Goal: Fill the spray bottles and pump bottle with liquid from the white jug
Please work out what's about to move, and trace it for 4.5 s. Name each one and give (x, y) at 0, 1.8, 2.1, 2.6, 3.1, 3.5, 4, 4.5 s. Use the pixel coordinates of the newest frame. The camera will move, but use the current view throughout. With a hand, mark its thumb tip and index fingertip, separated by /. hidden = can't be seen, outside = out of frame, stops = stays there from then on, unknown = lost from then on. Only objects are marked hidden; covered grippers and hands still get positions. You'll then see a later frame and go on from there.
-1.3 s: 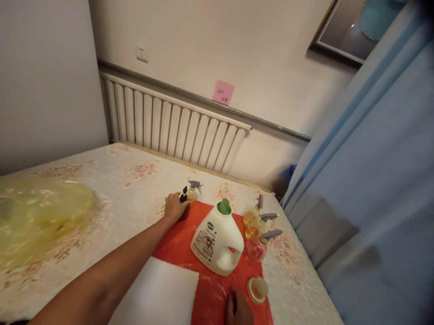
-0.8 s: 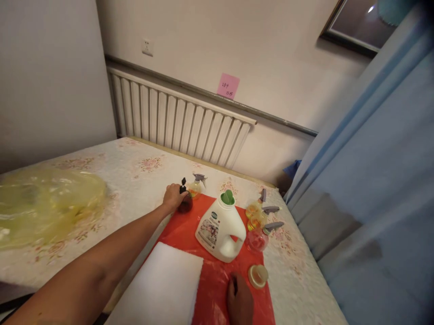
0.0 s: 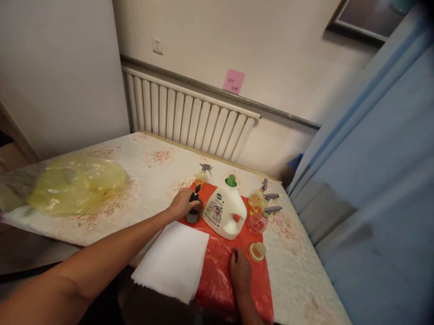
black pump head with white tube: (196, 193) (199, 183) (197, 185) (170, 188) (172, 206) stops
white jug with green spout: (225, 210) (225, 210) (225, 210) (225, 210) (225, 210) (225, 210) (224, 206) (221, 194)
left hand: (198, 201)/(194, 198) (202, 190)/(200, 187) (201, 192)/(199, 190) (177, 187)/(178, 192) (177, 208)/(179, 212) (179, 209)/(182, 215) stops
right hand: (232, 249)/(233, 247) (231, 250)/(235, 245) (231, 250)/(235, 244) (231, 249)/(234, 244) (229, 254)/(227, 253) (242, 225)/(251, 217) (234, 208)/(238, 208) (232, 189)/(238, 193)

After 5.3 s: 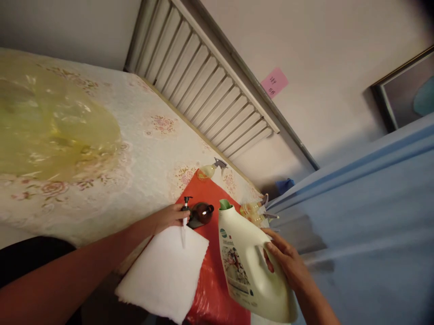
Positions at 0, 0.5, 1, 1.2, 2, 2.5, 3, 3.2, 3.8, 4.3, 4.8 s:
white jug with green spout: (252, 265) (255, 265) (258, 263) (258, 262) (260, 261) stops
right hand: (266, 241)/(258, 229) (261, 240)/(252, 230) (260, 235)/(253, 229) (260, 234)/(253, 228) (261, 231)/(252, 224) stops

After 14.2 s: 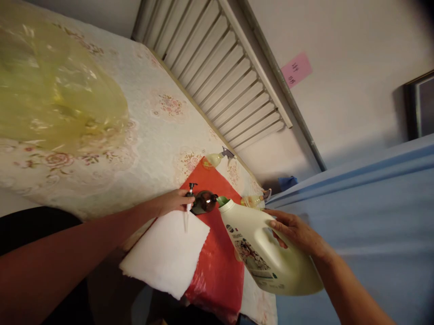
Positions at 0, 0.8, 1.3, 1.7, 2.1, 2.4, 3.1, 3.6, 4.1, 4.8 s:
white jug with green spout: (267, 249) (266, 249) (267, 250) (267, 250) (267, 250) (267, 250) (267, 249) (267, 249) (265, 250) (253, 257)
right hand: (269, 220)/(259, 214) (268, 220)/(259, 214) (269, 220)/(259, 214) (268, 220)/(259, 214) (268, 220)/(259, 214) (269, 220)/(259, 214) (269, 220)/(259, 214) (268, 220)/(259, 214) (268, 221)/(258, 215) (270, 244)/(261, 228)

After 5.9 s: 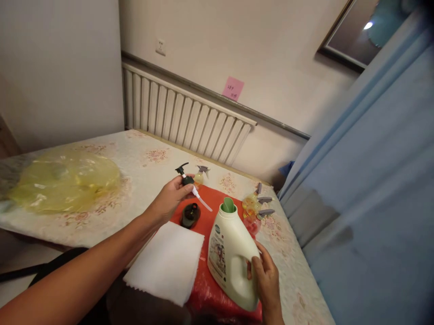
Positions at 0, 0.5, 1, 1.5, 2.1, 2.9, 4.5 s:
black pump head with white tube: (186, 180) (191, 183) (196, 196) (194, 200) (194, 200) (191, 195) hidden
left hand: (195, 184)/(194, 177) (195, 190)/(192, 185) (197, 203)/(198, 196) (195, 207)/(195, 204) (194, 210)/(194, 205) (195, 215)/(193, 202) unknown
right hand: (253, 254)/(252, 243) (258, 262)/(256, 249) (260, 267)/(258, 252) (260, 268)/(258, 254) stops

